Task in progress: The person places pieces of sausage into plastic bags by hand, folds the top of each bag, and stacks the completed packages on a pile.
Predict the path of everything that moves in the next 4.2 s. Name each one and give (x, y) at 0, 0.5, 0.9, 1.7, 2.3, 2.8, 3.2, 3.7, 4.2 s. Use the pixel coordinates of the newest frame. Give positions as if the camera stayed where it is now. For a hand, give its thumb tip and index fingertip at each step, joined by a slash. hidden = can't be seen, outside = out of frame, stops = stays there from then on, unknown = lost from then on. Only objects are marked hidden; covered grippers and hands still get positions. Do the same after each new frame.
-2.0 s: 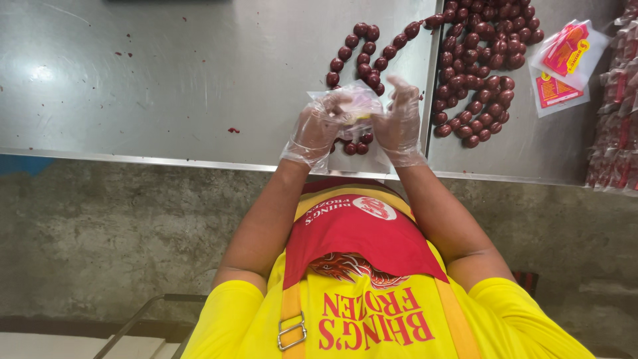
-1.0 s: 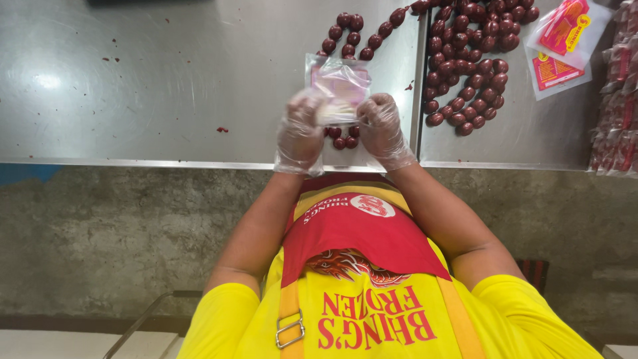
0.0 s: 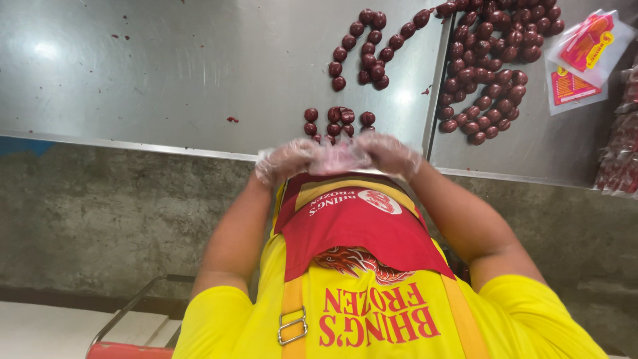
clear plastic bag with pink and yellow label: (337, 158) (323, 101) (337, 111) (344, 108) (338, 113) (337, 114) (339, 110) (348, 109) (342, 124)
short string of red sausages: (339, 122) (339, 122) (339, 122) (335, 136) (334, 130) (330, 124) (331, 117) (340, 104) (336, 111)
left hand: (322, 152)/(323, 157) (325, 136)/(313, 113) (327, 109)/(312, 105) (333, 142)/(332, 118) (334, 139)/(324, 122) (333, 149)/(339, 119) (335, 146)/(339, 119) (334, 130)/(349, 116) (319, 144)/(333, 133)
right hand: (355, 159)/(346, 156) (332, 104)/(344, 103) (355, 149)/(351, 135) (353, 123)/(363, 126) (342, 135)/(360, 129) (355, 146)/(350, 114) (346, 146)/(344, 122) (359, 133)/(358, 113) (350, 158)/(349, 143)

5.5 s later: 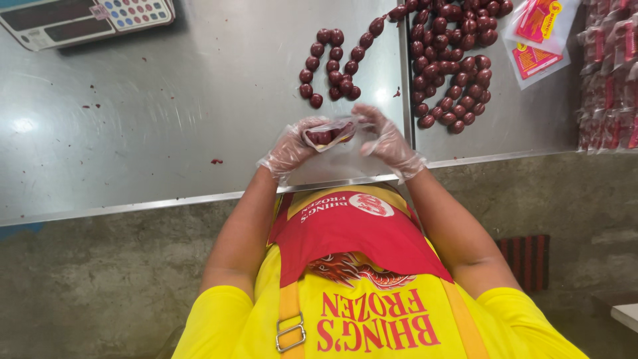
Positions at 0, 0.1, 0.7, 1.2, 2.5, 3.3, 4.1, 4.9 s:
clear plastic bag with pink and yellow label: (331, 134) (330, 136) (333, 147) (334, 139) hidden hidden hidden hidden
short string of red sausages: (329, 66) (329, 66) (329, 66) (329, 66) (329, 66) (295, 70) (331, 136) (336, 148)
left hand: (328, 148)/(328, 123) (330, 150)/(330, 125) (318, 146)/(311, 145) (324, 147)/(333, 123) (427, 107)/(421, 102) (328, 93)/(327, 78) (308, 141)/(302, 129) (316, 163)/(317, 129)
right hand: (355, 147)/(354, 110) (341, 157)/(340, 120) (343, 141)/(339, 122) (344, 123)/(341, 102) unknown

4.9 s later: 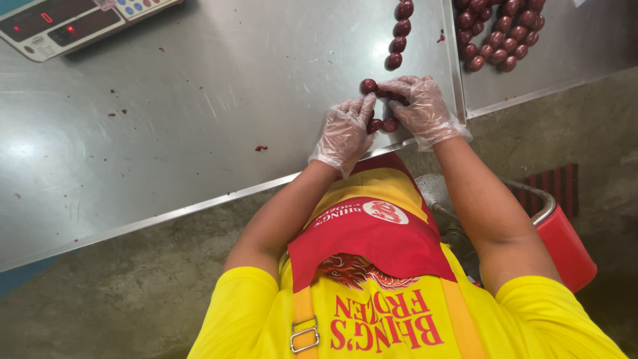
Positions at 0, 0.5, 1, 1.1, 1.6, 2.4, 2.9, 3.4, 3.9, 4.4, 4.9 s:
short string of red sausages: (381, 108) (387, 100) (351, 113) (341, 113) (309, 124) (309, 124) (309, 124) (309, 124) (309, 124) (309, 124) (368, 117)
clear plastic bag with pink and yellow label: outside outside outside outside outside (429, 42) (402, 112) (354, 51) (376, 117) (367, 115) (362, 100)
left hand: (373, 134)/(369, 95) (368, 105)/(361, 68) (380, 117)/(364, 85) (374, 116)/(354, 88) (392, 101)/(357, 80) (420, 38)/(416, 43) (399, 60)/(394, 43) (333, 94)/(335, 91) (366, 119)/(366, 117) (359, 133)/(354, 130) (351, 119)/(340, 109)
right hand: (401, 105)/(380, 85) (409, 117)/(408, 101) (457, 78)/(462, 63) (531, 21)/(549, 4) outside (458, 52)/(439, 50) (393, 96)/(414, 89) (401, 68)/(394, 71) (391, 109)/(392, 106) (383, 122)/(386, 117) (388, 124)/(374, 119)

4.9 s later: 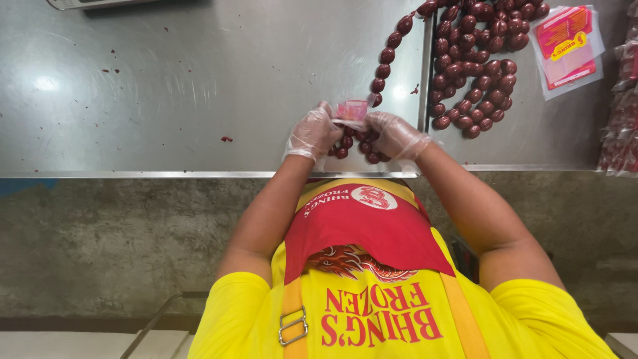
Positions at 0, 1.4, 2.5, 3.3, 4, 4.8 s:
short string of red sausages: (357, 144) (348, 151) (353, 135) (350, 128) (345, 130) (357, 132)
clear plastic bag with pink and yellow label: (353, 114) (346, 119) (353, 122) (358, 125) (356, 129) (362, 129)
left hand: (339, 129)/(331, 118) (341, 132)/(322, 131) (342, 152)/(355, 137) (333, 148)/(348, 137) (341, 151)/(351, 145) (358, 143)/(353, 119)
right hand: (371, 142)/(360, 134) (343, 142)/(365, 135) (360, 161)/(359, 129) (371, 145)/(367, 132) (364, 146)/(367, 141) (387, 122)/(388, 109)

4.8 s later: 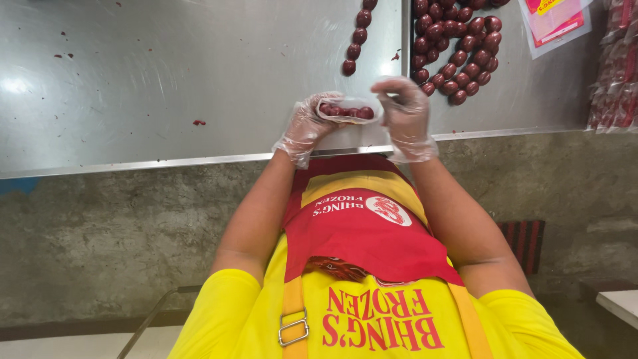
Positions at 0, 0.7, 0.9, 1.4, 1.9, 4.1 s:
clear plastic bag with pink and yellow label: (348, 111) (344, 107) (353, 105) (361, 114) (355, 129) hidden
short string of red sausages: (362, 21) (362, 21) (362, 21) (362, 21) (362, 21) outside
left hand: (345, 125)/(339, 100) (302, 77)/(308, 55) (350, 109)/(355, 90) (352, 112)/(355, 111) (348, 104)/(337, 101) (367, 43)/(367, 24)
right hand: (374, 102)/(376, 88) (351, 116)/(357, 99) (366, 102)/(360, 94) (365, 120)/(376, 97) (365, 128)/(359, 108) unknown

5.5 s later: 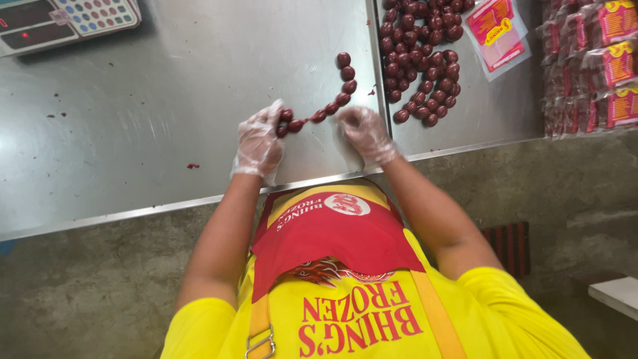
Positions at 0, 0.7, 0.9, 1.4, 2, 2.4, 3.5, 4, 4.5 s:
left hand: (274, 124)/(284, 106) (272, 136)/(278, 113) (272, 134)/(276, 112) (271, 129)/(277, 114) (272, 131)/(276, 114) stops
right hand: (342, 116)/(341, 112) (375, 84)/(368, 89) (375, 80)/(373, 83) (415, 54)/(409, 53) (510, 47)/(505, 43) (558, 71)/(558, 68) (588, 84)/(585, 81) (600, 74)/(597, 75) outside

